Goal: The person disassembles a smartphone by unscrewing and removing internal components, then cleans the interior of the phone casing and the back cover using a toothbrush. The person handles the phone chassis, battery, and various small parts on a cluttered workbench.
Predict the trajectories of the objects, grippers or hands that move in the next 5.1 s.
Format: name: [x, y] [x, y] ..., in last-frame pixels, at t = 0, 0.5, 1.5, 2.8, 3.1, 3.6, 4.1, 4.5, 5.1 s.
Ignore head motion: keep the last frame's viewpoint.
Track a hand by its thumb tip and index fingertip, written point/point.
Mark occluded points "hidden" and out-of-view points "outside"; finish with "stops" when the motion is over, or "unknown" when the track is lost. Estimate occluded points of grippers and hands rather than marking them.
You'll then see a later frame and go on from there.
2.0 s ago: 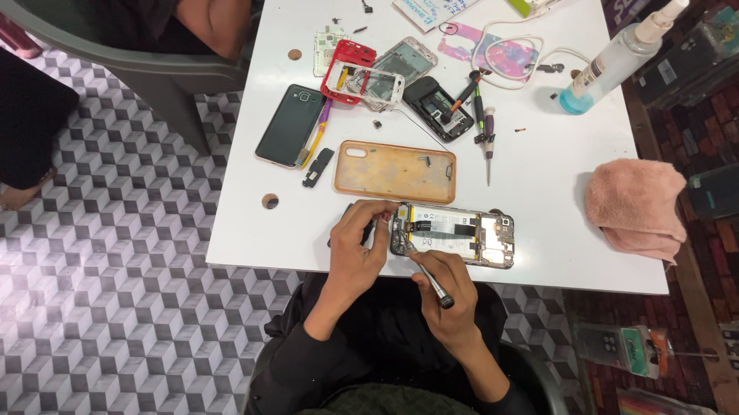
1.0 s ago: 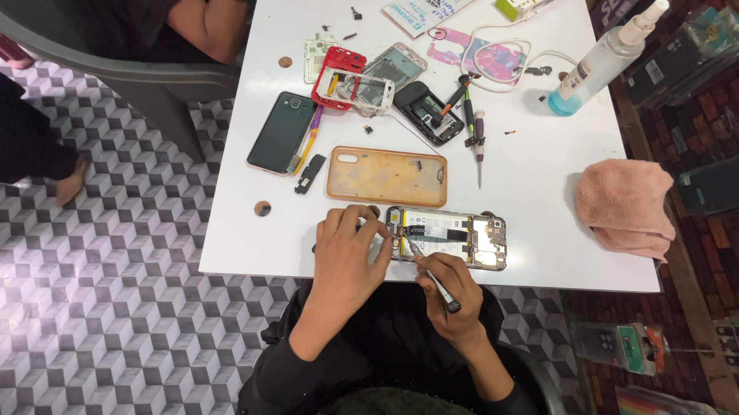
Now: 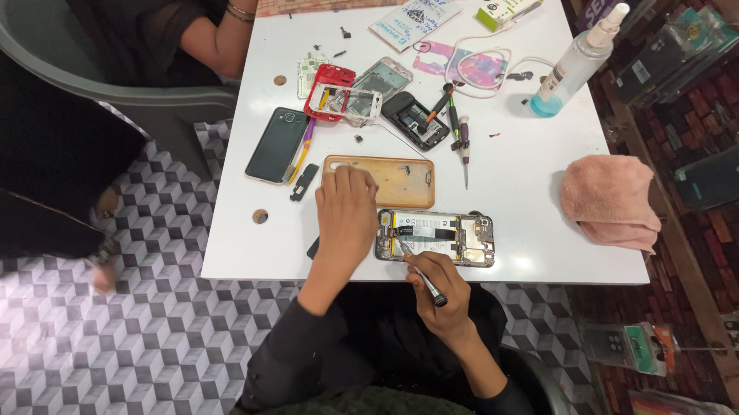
silver precision screwdriver: [424, 278] [425, 277] [509, 296] [495, 271] [459, 251] [467, 244] [560, 257] [553, 246] [551, 235]
white phone battery with yellow edge: [426, 234] [426, 234] [426, 234] [432, 239] [429, 234] [431, 234] [531, 220] stops
left hand: [373, 191]/[368, 186] [384, 182]/[379, 176] [411, 247]/[414, 219] [402, 256]/[411, 231] [396, 255]/[408, 231] [409, 255]/[407, 225] [386, 244]/[408, 216] [384, 245]/[410, 218] [392, 240]/[408, 219]
right hand: [406, 272]/[410, 256] [409, 270]/[412, 256] [499, 287]/[490, 277] [477, 287]/[468, 271] [437, 263]/[438, 249] [456, 256]/[448, 243] [544, 250]/[544, 240] [539, 254]/[538, 238] [534, 256]/[534, 234]

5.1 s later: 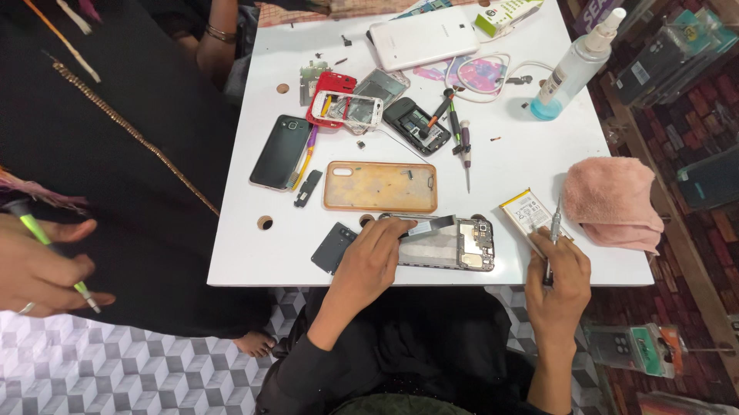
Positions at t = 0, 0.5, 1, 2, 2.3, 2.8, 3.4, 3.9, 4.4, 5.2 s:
silver precision screwdriver: [554, 236] [561, 260] [527, 254] [540, 263] [541, 320] [477, 347] [493, 322] [522, 316] [514, 322] [493, 201]
phone motherboard: [476, 244] [476, 244] [477, 246] [495, 245] [487, 299] [433, 345] [284, 229] [252, 228] [258, 252] [261, 237]
left hand: [395, 244]/[410, 223] [382, 239]/[394, 207] [380, 240]/[396, 207] [397, 246]/[406, 234] [393, 247]/[405, 238] [407, 346]/[421, 334] [275, 249]/[282, 239] [281, 241]/[287, 232] [248, 260]/[241, 250] [261, 260]/[259, 239]
right hand: [538, 257]/[537, 235] [549, 268]/[550, 246] [475, 271]/[508, 248] [507, 257]/[519, 265] [494, 300]/[506, 318] [433, 345]/[460, 358] [455, 325]/[474, 332] [491, 316]/[500, 318] [507, 348]/[500, 317] [510, 208]/[507, 198]

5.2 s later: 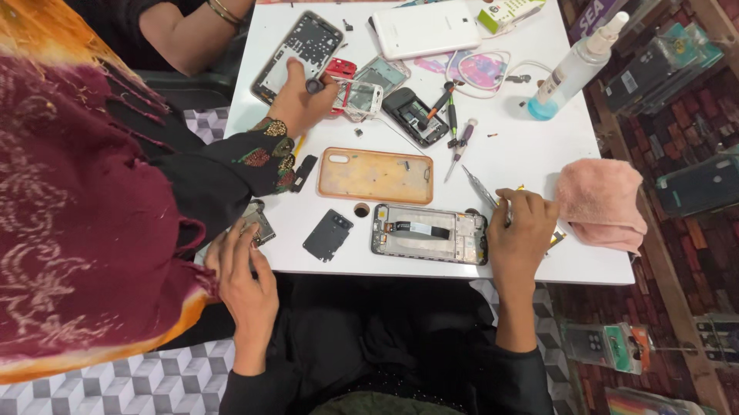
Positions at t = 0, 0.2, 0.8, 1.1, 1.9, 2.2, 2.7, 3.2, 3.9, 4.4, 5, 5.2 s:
smartphone chassis frame: [430, 234] [428, 235] [427, 237] [426, 236] [428, 235] [429, 226] [430, 229] [426, 223] [420, 186] stops
silver precision screwdriver: [487, 196] [472, 194] stops
left hand: [254, 248]/[253, 227] [294, 259]/[298, 245] [388, 252]/[380, 199] [393, 258]/[388, 206] [389, 259]/[386, 203] [388, 248]/[384, 195] [388, 250]/[384, 200] [391, 246]/[388, 198] [394, 215]/[416, 144] [400, 216]/[421, 145] [400, 215]/[413, 131] [401, 216]/[414, 128]
right hand: [502, 204]/[500, 194] [470, 215]/[472, 199] [433, 269]/[442, 206] [431, 276]/[444, 201] [434, 264]/[453, 198] [434, 258]/[458, 194] [435, 259]/[461, 195] [432, 250]/[451, 187] [430, 216]/[423, 143] [431, 220]/[428, 143] [431, 217]/[436, 137] [429, 218]/[433, 138]

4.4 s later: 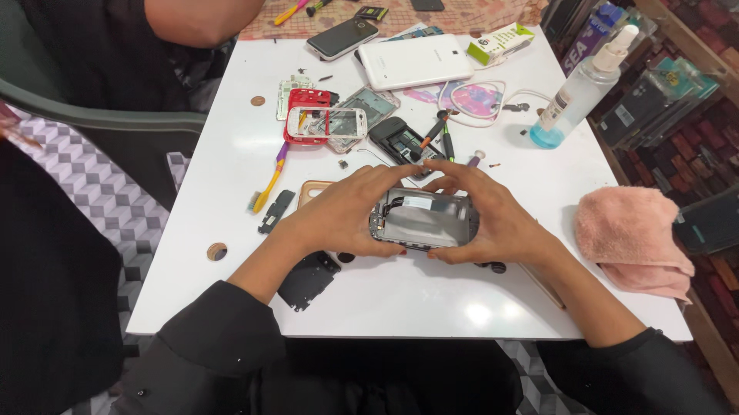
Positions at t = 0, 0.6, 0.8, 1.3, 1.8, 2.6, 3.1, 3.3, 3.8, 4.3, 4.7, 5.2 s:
smartphone chassis frame: [424, 219] [425, 214] [424, 215] [431, 202] [432, 203] [434, 196] [461, 178] [440, 216] [444, 215] [454, 205] [466, 174] [433, 135]
phone display panel with flex cable: hidden hidden hidden hidden hidden hidden [429, 215] [404, 241] [414, 238] [415, 240] [403, 245] [403, 245]
left hand: [397, 254]/[419, 165] [396, 251]/[409, 150] [398, 253]/[410, 145] [401, 226]/[390, 121] [402, 239]/[404, 140] [403, 227]/[403, 140] [399, 238]/[412, 156] [396, 236]/[413, 176] [387, 227]/[388, 206] [367, 210]/[382, 194] [415, 217]/[417, 143] [413, 133]/[398, 99]
right hand: [436, 258]/[428, 161] [436, 254]/[436, 156] [433, 255]/[433, 157] [437, 237]/[443, 148] [435, 250]/[433, 156] [430, 241]/[457, 147] [462, 216]/[493, 121] [459, 188]/[498, 117] [455, 189]/[445, 168] [458, 180]/[449, 168] [482, 152]/[472, 141] [485, 155]/[477, 128]

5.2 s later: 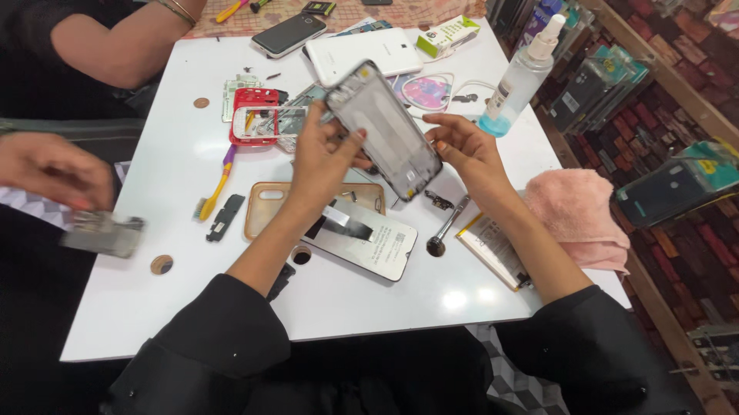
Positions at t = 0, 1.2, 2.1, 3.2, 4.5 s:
smartphone chassis frame: [382, 130] [340, 143] [299, 106] [409, 168] [375, 151]
yellow and purple toothbrush: [222, 181] [222, 181] [222, 181] [215, 178] [459, 59]
purple and white screwdriver: hidden [411, 182] [433, 173] [368, 198] [368, 198]
left hand: [362, 130]/[344, 96] [306, 113]/[311, 90] [241, 94]/[281, 74] [421, 177]/[370, 120] [371, 138]/[374, 118]
right hand: [435, 147]/[425, 121] [433, 178]/[416, 162] [462, 149]/[450, 141] [247, 180]/[219, 168] [457, 54]/[448, 53]

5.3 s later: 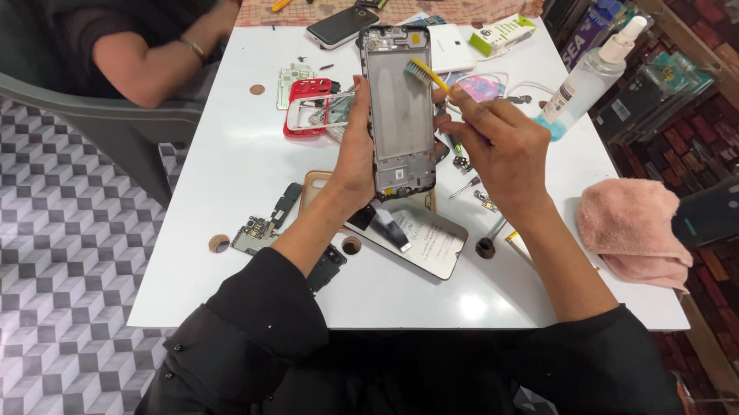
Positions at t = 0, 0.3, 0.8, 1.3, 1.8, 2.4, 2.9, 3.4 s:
smartphone chassis frame: [400, 112] [384, 104] [370, 105] [385, 124] [389, 146] [394, 145] [389, 146] [388, 149]
yellow and purple toothbrush: [456, 96] [430, 110] [409, 127] [450, 142] hidden hidden hidden hidden
left hand: [356, 78]/[426, 82] [335, 75]/[412, 71] [323, 76]/[391, 66] [345, 100]/[409, 89] [368, 121]/[422, 128] [373, 120]/[427, 128] [364, 122]/[426, 123] [360, 125]/[423, 120]
right hand: [447, 126]/[450, 87] [456, 141]/[426, 108] [420, 158]/[413, 128] [451, 154]/[441, 140] [473, 142]/[466, 137] [498, 120]/[494, 125] [501, 120]/[499, 124] [502, 123]/[499, 123]

